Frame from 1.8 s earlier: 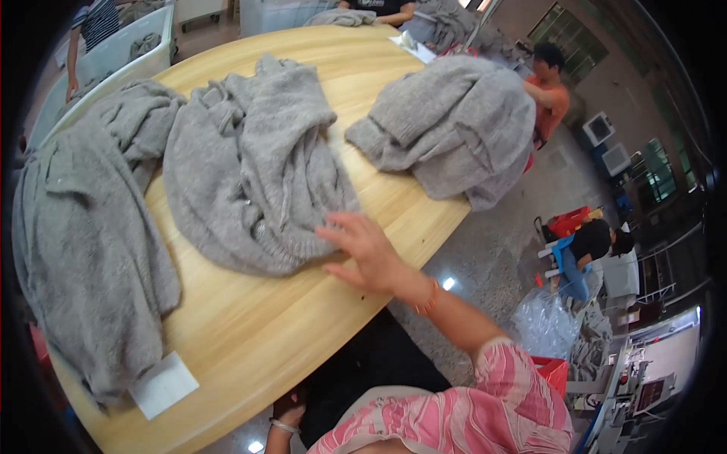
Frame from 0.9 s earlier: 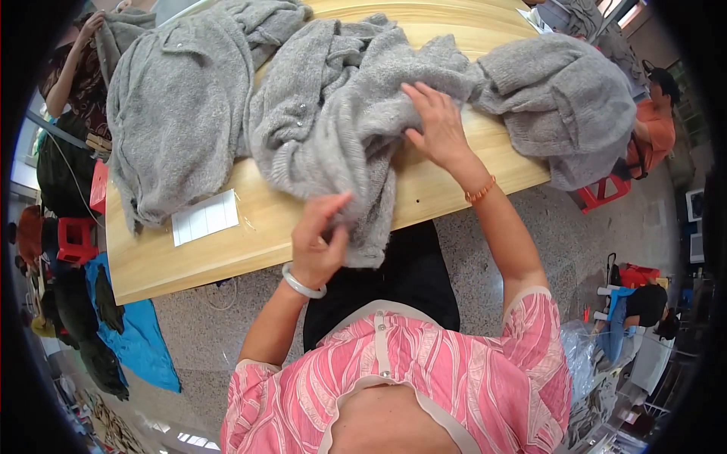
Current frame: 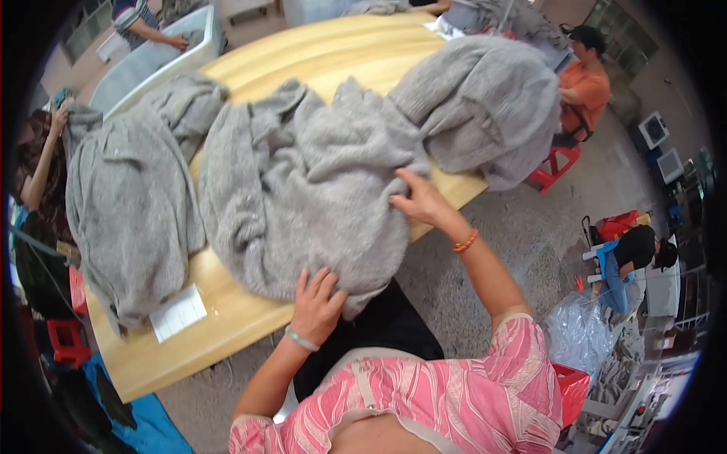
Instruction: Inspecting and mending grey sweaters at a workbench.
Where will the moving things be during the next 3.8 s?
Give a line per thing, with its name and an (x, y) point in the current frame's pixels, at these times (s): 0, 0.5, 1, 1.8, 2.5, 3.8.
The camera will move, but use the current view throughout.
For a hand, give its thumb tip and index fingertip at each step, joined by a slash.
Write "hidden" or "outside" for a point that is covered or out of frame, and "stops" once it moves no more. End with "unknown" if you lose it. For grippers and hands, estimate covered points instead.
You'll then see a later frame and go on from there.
grey buttoned knit cardigan: (312, 193) (265, 192) (258, 208) (251, 198) (288, 208) (271, 218)
left hand: (336, 302)/(339, 293) (254, 304)/(257, 278) (274, 305)/(264, 288) (235, 326)/(233, 300) (227, 273)/(228, 264) (236, 284)/(232, 292)
right hand: (393, 197)/(400, 167) (324, 215)/(302, 181) (310, 298)/(282, 270) (334, 235)/(307, 217) (458, 57)/(460, 50) (243, 275)/(240, 266)

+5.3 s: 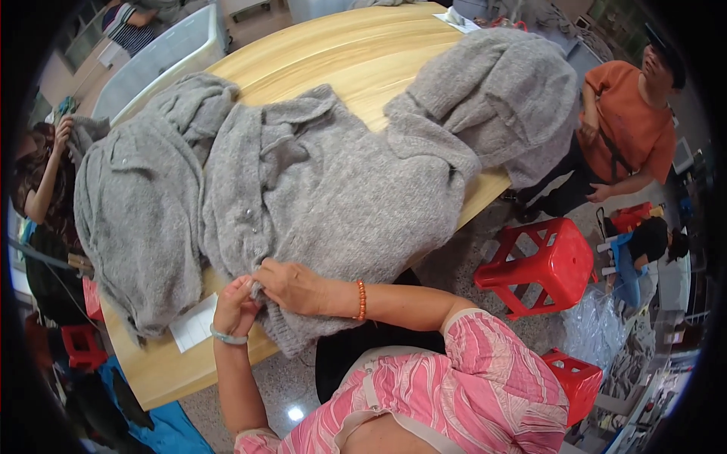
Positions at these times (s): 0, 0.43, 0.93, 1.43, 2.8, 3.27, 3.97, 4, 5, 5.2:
grey buttoned knit cardigan: (329, 204) (334, 201) (331, 206) (329, 204) (334, 205) (327, 204) (318, 204) (322, 202) (315, 192) (319, 190)
left hand: (248, 278)/(255, 277) (242, 281)/(249, 274) (233, 276)/(244, 268) (248, 284)/(247, 271) (241, 279)/(243, 273) (260, 278)/(262, 272) (242, 276)/(245, 271) (244, 275)/(248, 270) (235, 271)/(237, 263) (241, 269)/(244, 266)

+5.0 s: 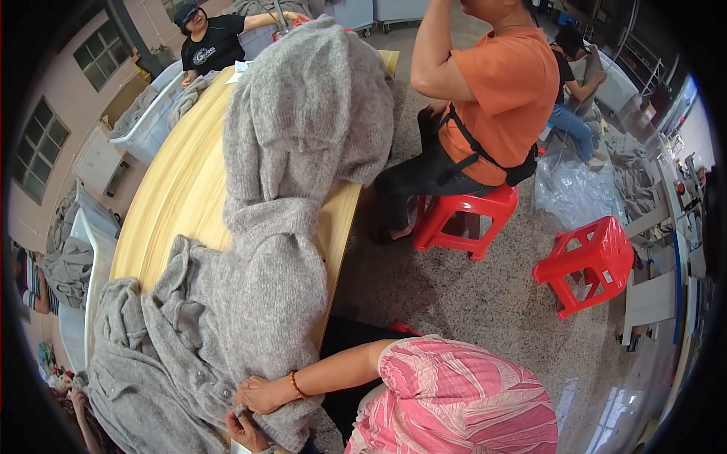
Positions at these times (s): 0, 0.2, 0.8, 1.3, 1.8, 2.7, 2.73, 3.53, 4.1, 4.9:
grey buttoned knit cardigan: (236, 321) (237, 318) (234, 322) (246, 329) (243, 329) (232, 341) (228, 330) (232, 325) (241, 316) (235, 332)
left hand: (236, 413)/(233, 408) (236, 411)/(239, 407) (240, 413)/(243, 409) (250, 409)/(253, 407) (254, 409)/(254, 406) (259, 406)/(261, 401) (258, 409)/(261, 405) (257, 409)/(257, 407) (248, 415)/(249, 411) (261, 415)/(260, 414)
right hand: (255, 405)/(253, 402) (253, 404)/(252, 400) (254, 403)/(248, 401) (263, 401)/(261, 399) (262, 402)/(256, 398) (261, 399)/(256, 397) (261, 402)/(255, 401) (266, 406)/(254, 402) (260, 410)/(255, 405) (275, 409)/(269, 402)

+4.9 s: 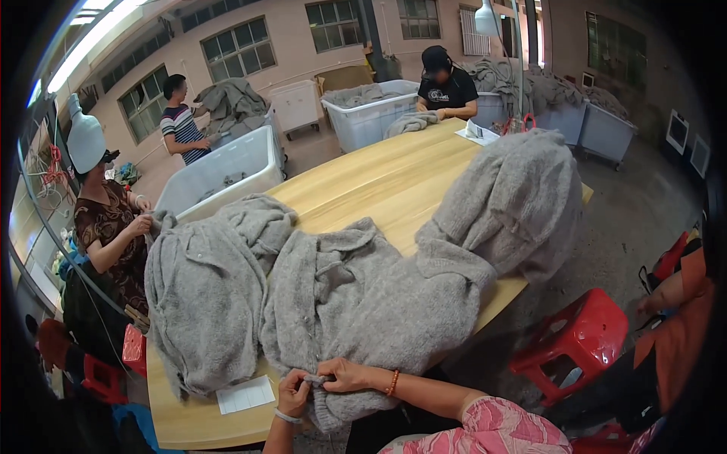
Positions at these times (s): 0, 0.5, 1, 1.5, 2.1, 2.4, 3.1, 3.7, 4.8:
grey buttoned knit cardigan: (358, 312) (360, 315) (352, 324) (367, 315) (366, 314) (352, 315) (367, 310) (349, 312) (345, 321)
left hand: (308, 379)/(309, 378) (303, 381)/(306, 380) (323, 373)/(312, 358) (321, 373)/(317, 376) (315, 379)/(313, 370) (298, 360)/(296, 355) (313, 366)/(311, 366) (321, 363)/(322, 364) (326, 369)/(326, 361)
right hand: (325, 384)/(325, 377) (327, 376)/(330, 367) (334, 359)/(334, 356) (322, 372)/(326, 367) (319, 380)/(316, 377) (327, 382)/(326, 377) (325, 377)/(322, 371) (330, 371)/(327, 365) (331, 369)/(325, 360)

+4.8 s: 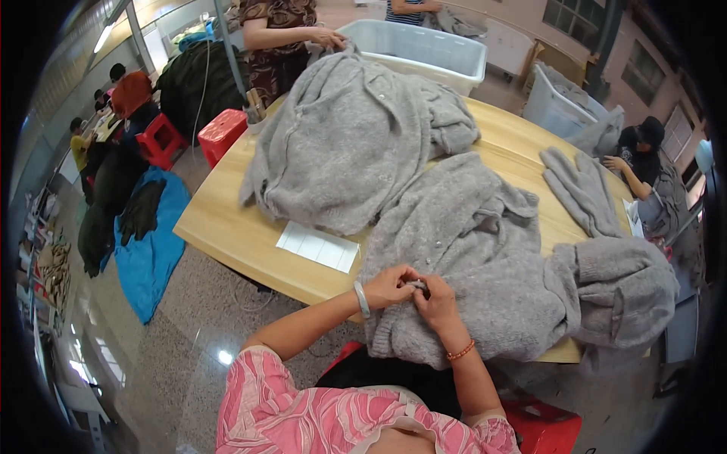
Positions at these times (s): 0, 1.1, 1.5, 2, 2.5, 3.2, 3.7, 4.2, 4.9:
grey buttoned knit cardigan: (466, 261) (477, 276) (468, 274) (484, 281) (476, 276) (481, 273) (474, 279) (470, 275) (468, 274)
left hand: (413, 285)/(416, 278) (400, 276)/(401, 274) (387, 286)/(384, 282) (413, 299)/(423, 271) (386, 275)/(393, 270) (386, 250)/(384, 242) (394, 267)/(390, 265) (408, 279)/(406, 281) (411, 286)/(414, 286)
right hand: (416, 289)/(419, 277) (409, 291)/(409, 289) (407, 300)/(409, 300) (423, 290)/(419, 279) (401, 287)/(405, 287) (399, 291)/(404, 290) (412, 304)/(412, 299) (414, 296)/(416, 291) (416, 296)/(419, 284)

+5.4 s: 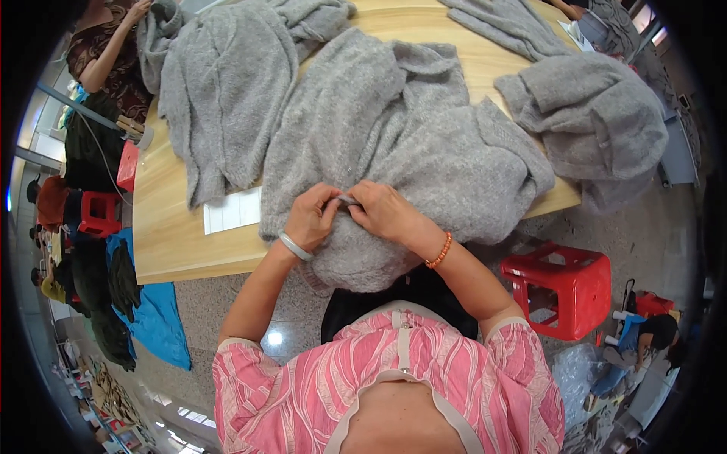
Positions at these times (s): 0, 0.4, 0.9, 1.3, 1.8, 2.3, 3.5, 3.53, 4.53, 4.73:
grey buttoned knit cardigan: (392, 153) (390, 150) (412, 156) (412, 155) (398, 152) (408, 153) (406, 144) (408, 146) (396, 157) (395, 157)

